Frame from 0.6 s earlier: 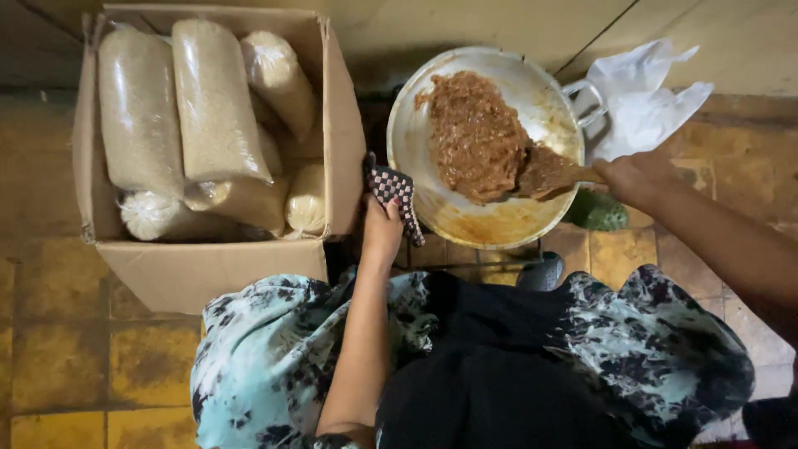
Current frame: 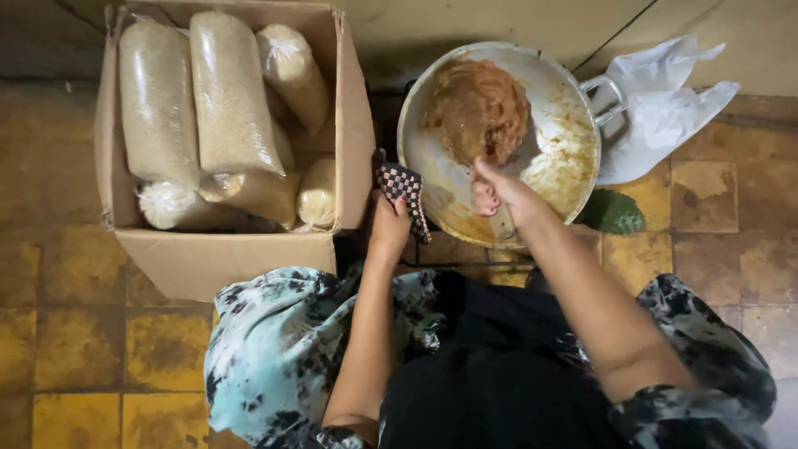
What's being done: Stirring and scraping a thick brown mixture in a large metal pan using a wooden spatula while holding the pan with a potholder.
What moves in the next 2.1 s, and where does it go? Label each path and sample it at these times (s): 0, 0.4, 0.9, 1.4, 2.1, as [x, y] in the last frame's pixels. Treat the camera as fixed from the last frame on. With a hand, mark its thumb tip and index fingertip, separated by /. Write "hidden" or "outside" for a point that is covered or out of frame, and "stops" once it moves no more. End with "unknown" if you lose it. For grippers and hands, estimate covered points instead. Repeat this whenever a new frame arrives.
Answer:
wooden spatula: [480, 160] [552, 189] [546, 191] [630, 180] [469, 174]
lump of thick brown mixture: [481, 110] [495, 131] [487, 132] [492, 135] [480, 110]
right hand: [480, 161]/[472, 180] [563, 184]/[539, 204] [552, 191]/[550, 213] [697, 204]/[691, 200] [467, 192]/[472, 192]

